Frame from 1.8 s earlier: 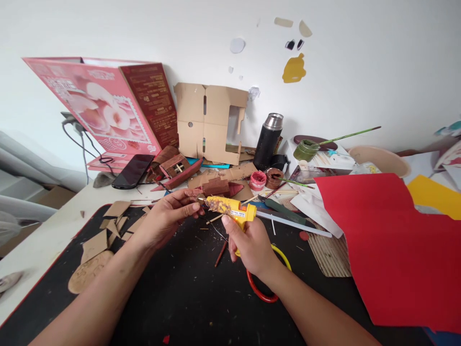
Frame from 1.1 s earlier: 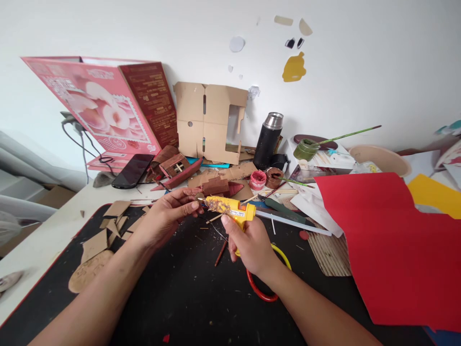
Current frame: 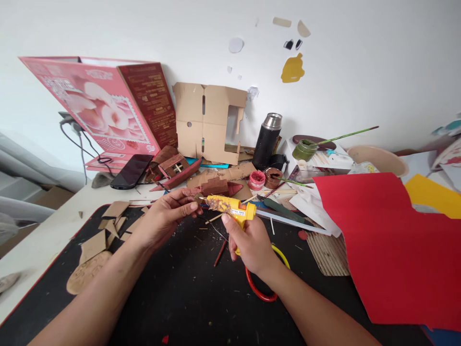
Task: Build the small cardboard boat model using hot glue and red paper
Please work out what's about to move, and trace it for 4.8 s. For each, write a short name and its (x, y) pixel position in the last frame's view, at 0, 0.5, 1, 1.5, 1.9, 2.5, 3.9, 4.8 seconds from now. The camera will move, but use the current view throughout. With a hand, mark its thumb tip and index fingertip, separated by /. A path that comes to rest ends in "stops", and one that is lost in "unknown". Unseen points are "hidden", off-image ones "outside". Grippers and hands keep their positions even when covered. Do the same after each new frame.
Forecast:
yellow hot glue gun: (231, 210) (231, 209) (232, 210) (230, 210) (229, 211) (223, 220) (161, 251) (161, 251)
small green cardboard disc: (200, 204) (200, 204) (200, 204) (199, 204) (201, 204) (161, 174) hidden (172, 181)
left hand: (201, 204)/(202, 193) (201, 204)/(202, 193) (200, 204)/(201, 193) (200, 203)/(201, 192) (204, 203)/(202, 191) (166, 176)/(160, 170) unknown
right hand: (218, 213)/(229, 236) (218, 213)/(230, 237) (219, 213)/(229, 235) (218, 214)/(229, 238) (217, 216)/(228, 237) (211, 227)/(217, 241) (175, 239)/(180, 230) (216, 252)/(228, 237)

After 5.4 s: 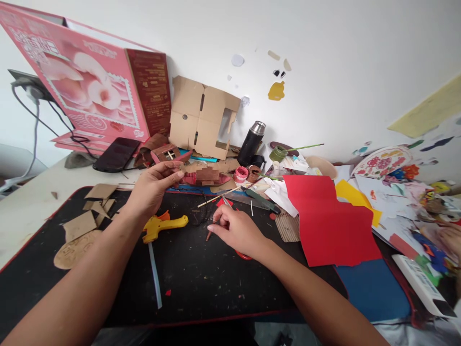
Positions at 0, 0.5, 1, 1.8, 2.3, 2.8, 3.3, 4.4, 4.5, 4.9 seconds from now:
reddish-brown stick: (211, 232) (205, 221) (213, 203) (217, 200) (217, 199) (216, 200) (215, 200) (217, 196) stops
small green cardboard disc: (181, 169) (198, 187) (204, 199) (210, 208) (211, 206) (211, 205) (210, 205) stops
left hand: (188, 173)/(183, 166) (198, 192)/(199, 185) (207, 197)/(208, 197) (212, 205)/(212, 210) (213, 205)/(213, 212) (215, 207)/(213, 214) (216, 209)/(212, 213) (216, 205)/(210, 210) stops
right hand: (209, 228)/(215, 224) (207, 211)/(215, 208) (218, 190)/(223, 192) (222, 189)/(225, 192) (221, 189)/(226, 193) (219, 191)/(225, 194) (218, 192)/(224, 194) (223, 187)/(222, 194) stops

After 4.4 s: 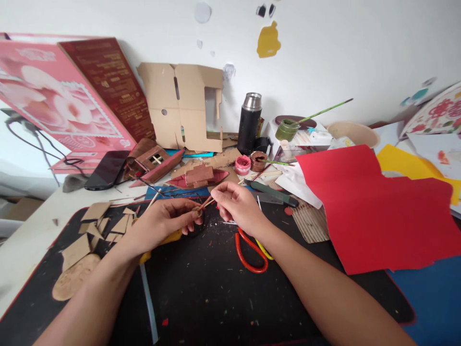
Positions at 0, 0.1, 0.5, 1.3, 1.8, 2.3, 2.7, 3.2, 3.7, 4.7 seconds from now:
left hand: (205, 215)/(203, 219) (205, 215)/(204, 219) (204, 214)/(203, 219) (200, 209)/(204, 217) (201, 207)/(206, 217) (203, 212)/(206, 219) (202, 211)/(206, 219) (199, 211)/(206, 218) (194, 205)/(203, 218) (201, 206)/(200, 193)

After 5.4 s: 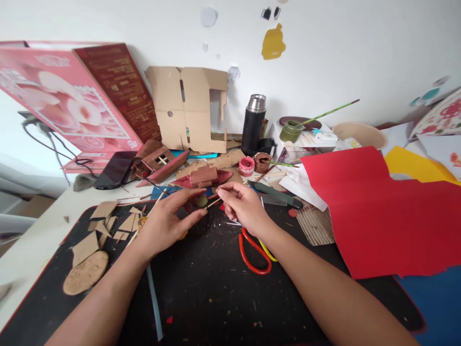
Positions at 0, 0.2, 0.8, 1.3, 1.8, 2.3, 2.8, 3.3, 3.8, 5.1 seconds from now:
left hand: (207, 209)/(206, 192) (208, 211)/(205, 192) (206, 210)/(206, 199) (207, 210)/(206, 200) (206, 210)/(206, 200) (204, 207)/(204, 198) (202, 206)/(201, 196) (206, 209)/(204, 198) (209, 214)/(207, 200) (206, 212)/(208, 202)

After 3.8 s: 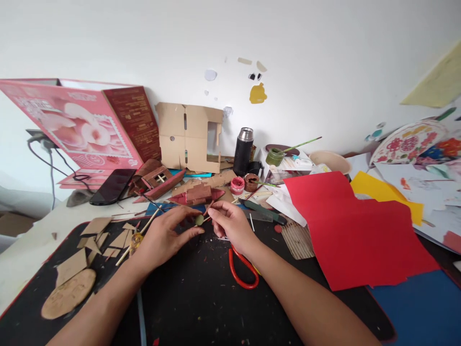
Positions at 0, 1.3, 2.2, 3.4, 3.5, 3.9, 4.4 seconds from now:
reddish-brown stick: (207, 210) (208, 209) (207, 209) (196, 225) (195, 225) (190, 219) (183, 209)
small green cardboard disc: (199, 220) (199, 220) (200, 222) (193, 246) (193, 245) (199, 237) (194, 219)
left hand: (203, 228)/(201, 214) (200, 225)/(202, 216) (200, 226)/(203, 216) (195, 214)/(201, 215) (196, 216)/(200, 219) (190, 213)/(190, 218) (180, 202)/(180, 205)
right hand: (207, 208)/(210, 212) (206, 208)/(209, 213) (206, 209)/(208, 214) (192, 230)/(198, 236) (192, 231)/(198, 236) (197, 219)/(198, 229) (203, 211)/(204, 222)

